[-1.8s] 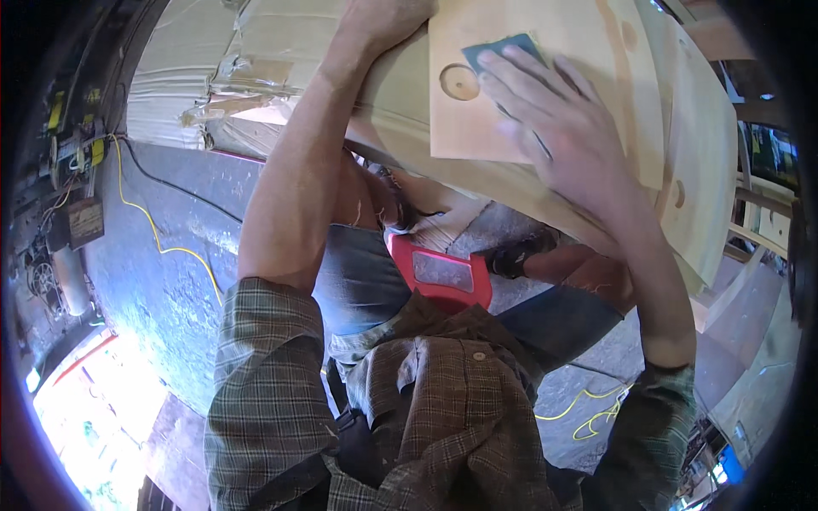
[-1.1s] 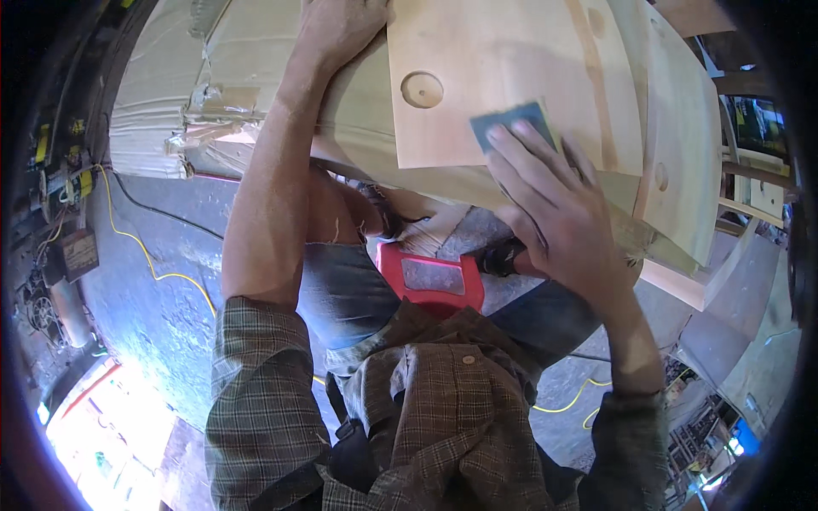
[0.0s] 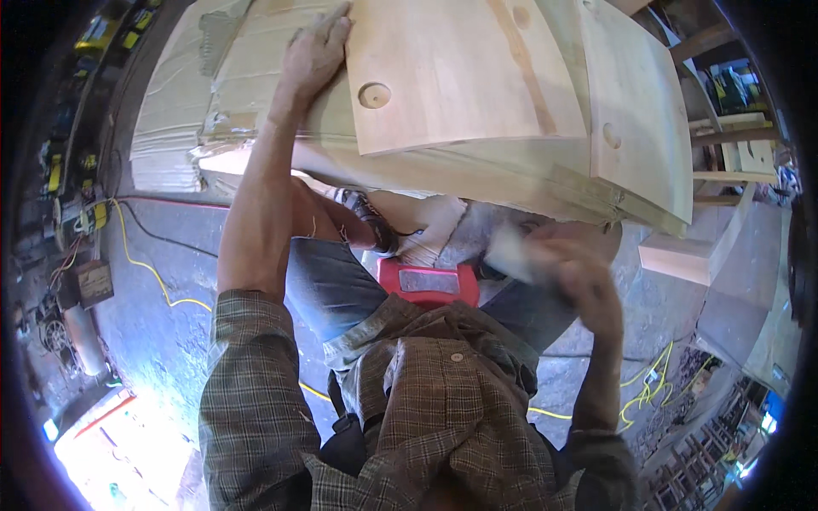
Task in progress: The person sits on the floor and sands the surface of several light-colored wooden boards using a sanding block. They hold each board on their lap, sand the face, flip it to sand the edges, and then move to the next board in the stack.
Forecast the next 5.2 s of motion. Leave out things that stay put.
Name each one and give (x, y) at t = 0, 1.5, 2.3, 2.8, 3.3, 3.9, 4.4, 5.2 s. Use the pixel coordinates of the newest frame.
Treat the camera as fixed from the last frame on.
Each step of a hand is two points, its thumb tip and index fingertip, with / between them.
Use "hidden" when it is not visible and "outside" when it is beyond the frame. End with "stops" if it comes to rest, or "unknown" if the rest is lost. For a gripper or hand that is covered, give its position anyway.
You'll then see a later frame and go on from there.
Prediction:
light wooden board with two round hinge holes: (454, 45) (416, 31) (413, 67) (420, 66) (416, 71) (420, 63) (423, 63) (408, 72)
blue-green sanding block: (521, 255) (543, 203) (501, 53) (506, 86) (512, 63) (495, 9) (477, 16) (450, 98)
left hand: (345, 25)/(343, 9) (364, 92)/(347, 66) outside outside outside outside outside outside
right hand: (558, 272)/(544, 255) (538, 232)/(545, 183) (469, 70)/(481, 41) (479, 105)/(484, 66) (479, 86)/(494, 56) (472, 18)/(484, 7) (449, 32)/(459, 7) (420, 153)/(424, 91)

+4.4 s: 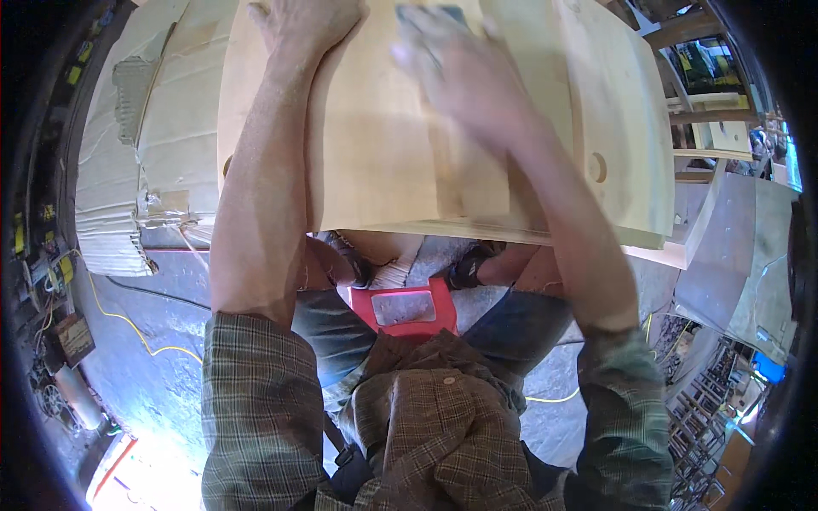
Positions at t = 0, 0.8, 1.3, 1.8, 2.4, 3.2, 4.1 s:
light wooden board with two round hinge holes: (367, 84) (349, 97) (369, 100) (361, 98) (363, 93) (354, 84) (354, 86)
blue-green sanding block: (432, 28) (408, 158) (451, 79) (452, 172) (440, 108) (424, 41) (455, 116)
right hand: (398, 54)/(408, 16) (379, 228)/(374, 155) (404, 24)/(400, 17) (458, 230)/(425, 181) (430, 73)/(419, 59) (429, 85)/(415, 60) (420, 173)/(431, 118)

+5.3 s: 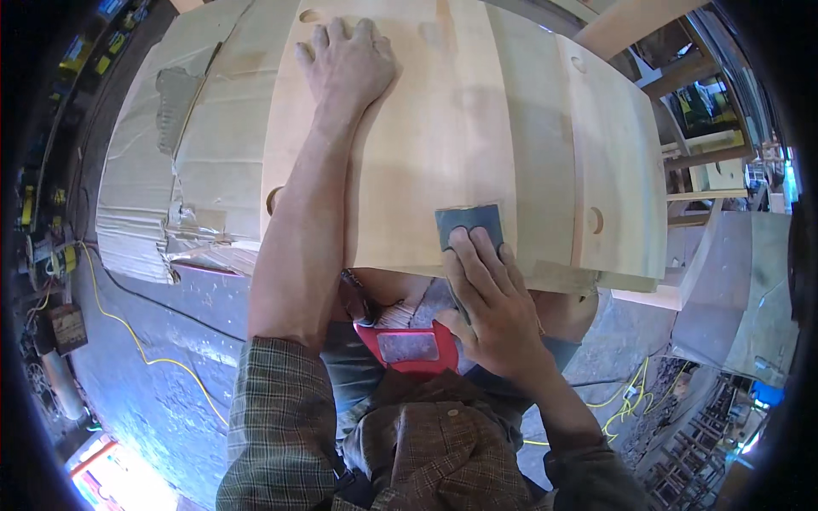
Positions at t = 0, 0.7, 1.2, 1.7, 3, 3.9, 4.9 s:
light wooden board with two round hinge holes: (390, 121) (383, 133) (394, 126) (386, 132) (383, 123) (375, 156) (385, 156)
blue-green sanding block: (470, 238) (470, 224) (455, 101) (476, 150) (561, 274) (488, 199) (484, 238)
left hand: (377, 37)/(365, 27) (360, 37)/(346, 31) (368, 37)/(355, 29) (363, 40)/(350, 31) (370, 44)/(354, 29) (375, 41)/(359, 30) (378, 41)/(361, 31)
right hand: (439, 302)/(447, 248) (449, 282)/(447, 229) (425, 109)/(438, 76) (442, 192)/(452, 154) (546, 316)/(563, 284) (480, 245)/(466, 208) (456, 276)/(461, 228)

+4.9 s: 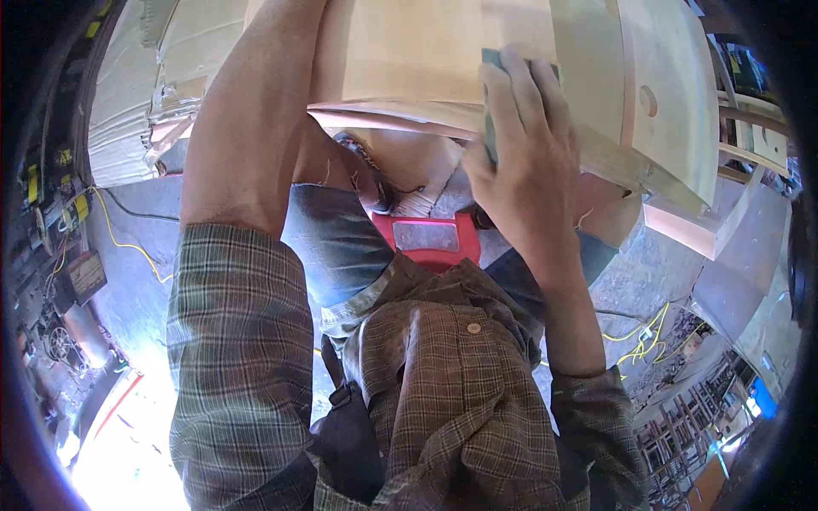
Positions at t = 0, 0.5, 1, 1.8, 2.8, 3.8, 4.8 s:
light wooden board with two round hinge holes: (403, 19) (402, 23) (400, 21) (395, 10) outside outside outside
blue-green sanding block: (519, 87) (527, 69) (517, 44) (536, 131) outside (504, 180) (502, 33)
right hand: (482, 132)/(490, 71) (506, 113)/(492, 61) (509, 96)/(483, 45) (519, 172)/(509, 127) (484, 32)/(472, 6) (499, 230)/(487, 185) (474, 61)/(468, 18)

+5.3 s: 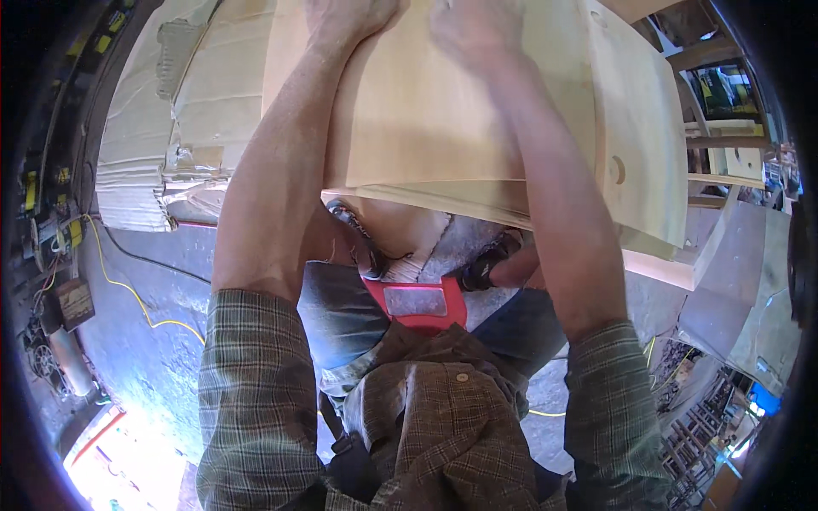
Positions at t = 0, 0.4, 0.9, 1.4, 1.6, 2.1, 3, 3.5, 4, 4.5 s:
light wooden board with two round hinge holes: (399, 61) (392, 60) (394, 52) (407, 44) (397, 44) (389, 45) (383, 133) (346, 166) (360, 149) (385, 139)
blue-green sanding block: (489, 128) (491, 130) (494, 144) (563, 290) (555, 295) (579, 266) (590, 288) (524, 198) (469, 138) (450, 55)
left hand: outside outside outside (372, 147)/(354, 97) (279, 171)/(245, 148) (289, 156)/(272, 151) (273, 259)/(295, 253) (244, 299)/(268, 294) (207, 104)/(209, 86) (359, 0)/outside
right hand: (452, 14)/(451, 5) (469, 163)/(467, 120) (480, 186)/(469, 142) (557, 319)/(557, 268) (553, 324)/(543, 267) (600, 264)/(577, 207) (625, 295)/(596, 234) (513, 215)/(504, 164) (448, 173)/(447, 131) (436, 81)/(429, 47)

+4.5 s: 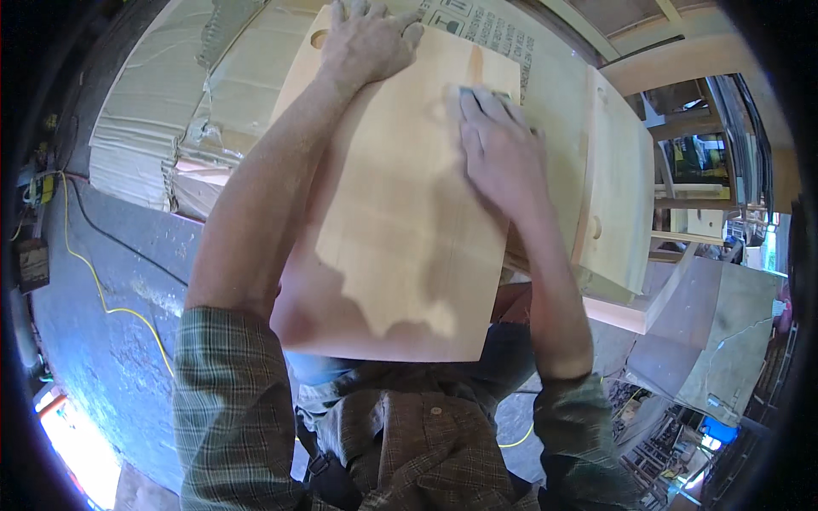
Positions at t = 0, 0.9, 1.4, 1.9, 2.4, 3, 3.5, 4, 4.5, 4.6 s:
blue-green sanding block: (486, 107) (487, 116) (484, 72) (488, 50) (458, 99) (489, 55) (500, 54) (455, 116) (456, 141) (456, 66)
left hand: (415, 31)/(411, 13) (413, 26)/(403, 13) (407, 25)/(398, 16) (409, 33)/(404, 16) (402, 25)/(392, 18) (408, 23)/(396, 17) (410, 24)/(399, 19) (401, 23)/(388, 19) (405, 20)/(392, 14) (409, 21)/(397, 15)
right hand: (469, 127)/(468, 94) (465, 121)/(466, 95) (469, 90)/(469, 71) (464, 75)/(464, 70) (439, 110)/(440, 85) (474, 79)/(480, 75) (474, 72)/(484, 55) (431, 129)/(430, 109) (440, 157)/(433, 133) (436, 102)/(431, 81)

